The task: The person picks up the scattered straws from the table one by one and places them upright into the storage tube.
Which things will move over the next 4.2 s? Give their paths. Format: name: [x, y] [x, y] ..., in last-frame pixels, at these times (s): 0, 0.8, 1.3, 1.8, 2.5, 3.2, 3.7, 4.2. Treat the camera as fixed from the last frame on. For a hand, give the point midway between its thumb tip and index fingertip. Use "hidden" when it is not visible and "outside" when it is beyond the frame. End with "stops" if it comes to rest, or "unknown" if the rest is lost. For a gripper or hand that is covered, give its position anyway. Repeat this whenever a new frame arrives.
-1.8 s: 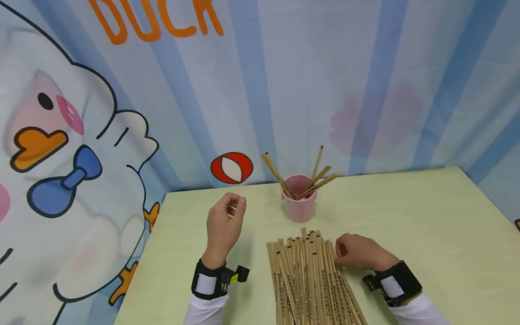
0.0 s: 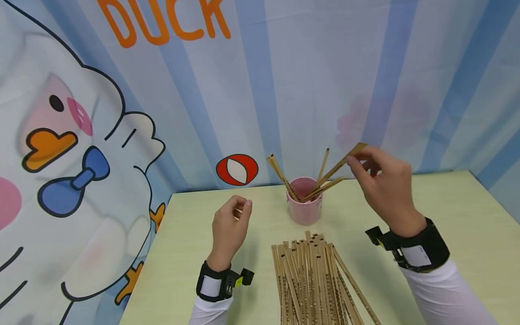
paper-wrapped straw: [334, 170] [308, 187] [308, 192] hidden hidden hidden hidden hidden
left hand: [251, 200] [252, 201] [252, 202] [254, 202] [253, 203] [267, 231] [271, 256] [272, 254]
right hand: [342, 161] [308, 178] [308, 182] [318, 180] [357, 199] [353, 207] stops

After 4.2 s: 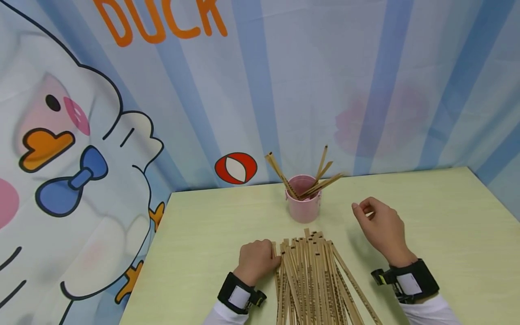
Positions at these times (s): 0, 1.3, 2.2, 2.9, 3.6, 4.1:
paper-wrapped straw: [278, 282] [259, 209] [285, 172] [290, 186] hidden hidden
left hand: [271, 252] [252, 185] [276, 158] [284, 176] [262, 177] [249, 192]
right hand: [348, 206] [350, 206] [349, 207] [348, 208] [348, 208] [338, 217]

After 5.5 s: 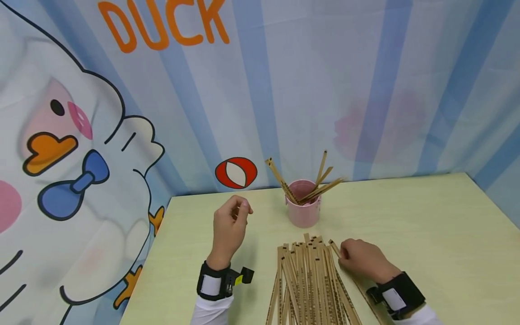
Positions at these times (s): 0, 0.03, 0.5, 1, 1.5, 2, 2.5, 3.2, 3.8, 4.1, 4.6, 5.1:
paper-wrapped straw: [356, 282] [356, 282] [366, 270] [347, 204] [332, 157] [308, 176] [306, 188] hidden hidden hidden hidden hidden
left hand: [249, 202] [249, 202] [250, 203] [249, 203] [249, 204] [250, 204] [250, 204] [251, 204] [250, 205] [250, 205] [271, 222] [273, 258]
right hand: [337, 251] [337, 250] [341, 237] [341, 179] [335, 147] [306, 167] [300, 183] [300, 180] [353, 181] [349, 200] stops

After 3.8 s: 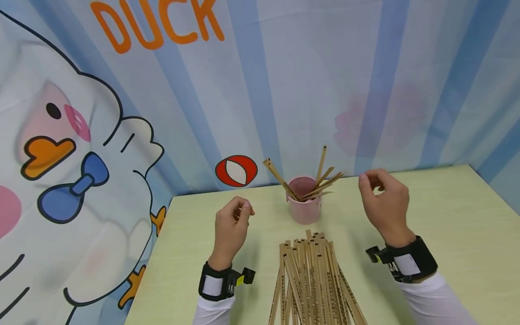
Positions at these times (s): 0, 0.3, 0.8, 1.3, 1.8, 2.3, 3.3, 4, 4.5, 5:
paper-wrapped straw: hidden hidden hidden [282, 284] [284, 284] [283, 283] [275, 278] [277, 231] [270, 169] [291, 172]
left hand: [250, 203] [251, 204] [272, 219] [275, 256] [280, 262] [280, 260] [281, 252] [272, 208] [264, 164] [284, 166]
right hand: [354, 177] [350, 196] [349, 199] stops

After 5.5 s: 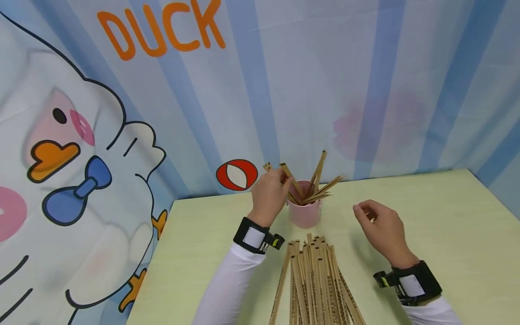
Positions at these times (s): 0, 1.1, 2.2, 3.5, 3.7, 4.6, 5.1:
paper-wrapped straw: hidden hidden [347, 289] [346, 281] [351, 282] [356, 213] [339, 138]
left hand: [288, 179] [265, 183] [257, 196] [259, 199] stops
right hand: [348, 205] [346, 208] [336, 259] [336, 261] [340, 258] [350, 206] [333, 144]

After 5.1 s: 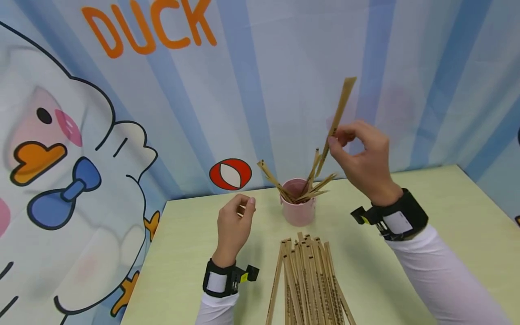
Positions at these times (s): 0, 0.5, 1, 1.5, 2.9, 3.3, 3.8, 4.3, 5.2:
paper-wrapped straw: [331, 135] [304, 154] [300, 174] [292, 188] hidden hidden hidden hidden hidden
paper-wrapped straw: [276, 283] [276, 283] [276, 283] [276, 283] [276, 283] [276, 283] [276, 281] [276, 280] [257, 245]
left hand: [254, 199] [253, 200] [255, 200] [252, 199] [259, 206] [269, 233] [275, 259] [273, 257] [252, 214]
right hand: [326, 142] [302, 156] [299, 177] [295, 179] [339, 202] [336, 204] [334, 206] stops

